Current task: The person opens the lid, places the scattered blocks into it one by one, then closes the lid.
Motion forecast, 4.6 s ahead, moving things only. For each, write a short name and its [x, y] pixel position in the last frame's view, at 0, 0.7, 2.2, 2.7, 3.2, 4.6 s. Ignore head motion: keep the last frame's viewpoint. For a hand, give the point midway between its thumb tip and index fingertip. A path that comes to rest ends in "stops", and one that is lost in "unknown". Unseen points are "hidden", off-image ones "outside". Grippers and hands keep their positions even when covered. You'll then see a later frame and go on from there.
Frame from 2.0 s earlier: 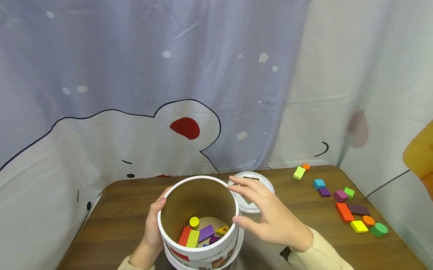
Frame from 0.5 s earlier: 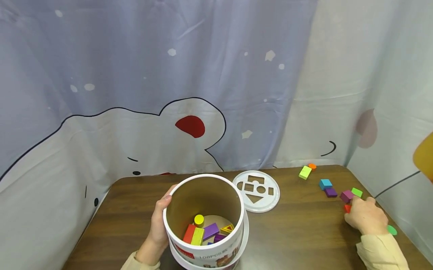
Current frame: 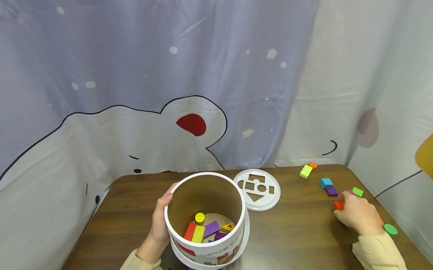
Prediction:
red rectangular block: [322, 201] [265, 187] [209, 236] stops

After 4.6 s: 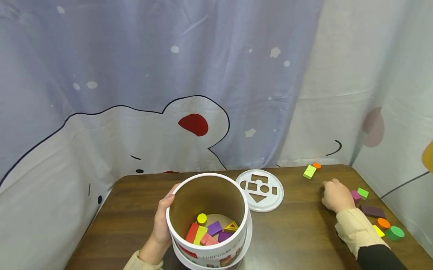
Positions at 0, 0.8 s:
right hand: [320, 190] [283, 173]

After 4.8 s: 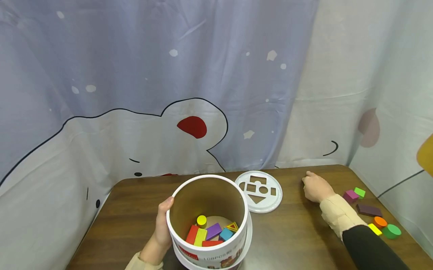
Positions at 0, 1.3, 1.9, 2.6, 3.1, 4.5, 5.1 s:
light green rectangular block: hidden [273, 191] [219, 203] [216, 224] stops
orange round block: hidden hidden [308, 202] [308, 202] [308, 202] hidden [306, 211]
right hand: [300, 184] [264, 190] [215, 205] [196, 213] [202, 201] [304, 207] [301, 209]

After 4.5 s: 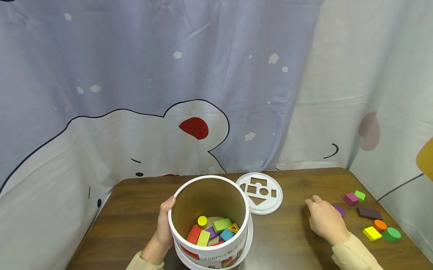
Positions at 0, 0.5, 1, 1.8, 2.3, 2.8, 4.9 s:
orange round block: hidden [307, 213] [272, 199] [217, 210] [229, 220] stops
dark purple square block: [340, 211] [340, 211] [340, 211] [340, 211] [340, 211] [340, 211] [320, 204]
right hand: [304, 209] [301, 211] [266, 198] [212, 209] [208, 209] [258, 190] [313, 204]

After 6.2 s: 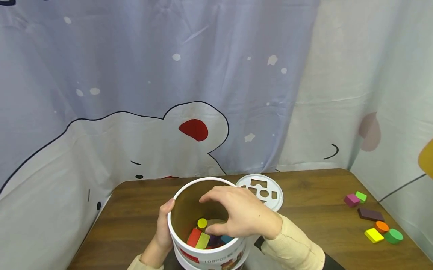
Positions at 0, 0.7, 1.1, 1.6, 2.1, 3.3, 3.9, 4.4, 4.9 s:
yellow square block: [373, 235] [373, 235] [373, 235] [370, 237] [368, 237] [240, 205] [206, 239] hidden hidden
right hand: [203, 212] [218, 212] [261, 212] [352, 237] [361, 243] [240, 206] [202, 213] [207, 207] [259, 186]

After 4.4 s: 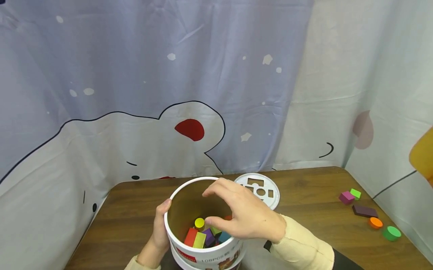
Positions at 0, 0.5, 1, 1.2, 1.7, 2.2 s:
magenta block: [346, 197] [346, 197] [346, 197] [346, 197] [340, 199] [310, 199]
right hand: [204, 206] [256, 185] [317, 185] [330, 189] [333, 199] [304, 200]

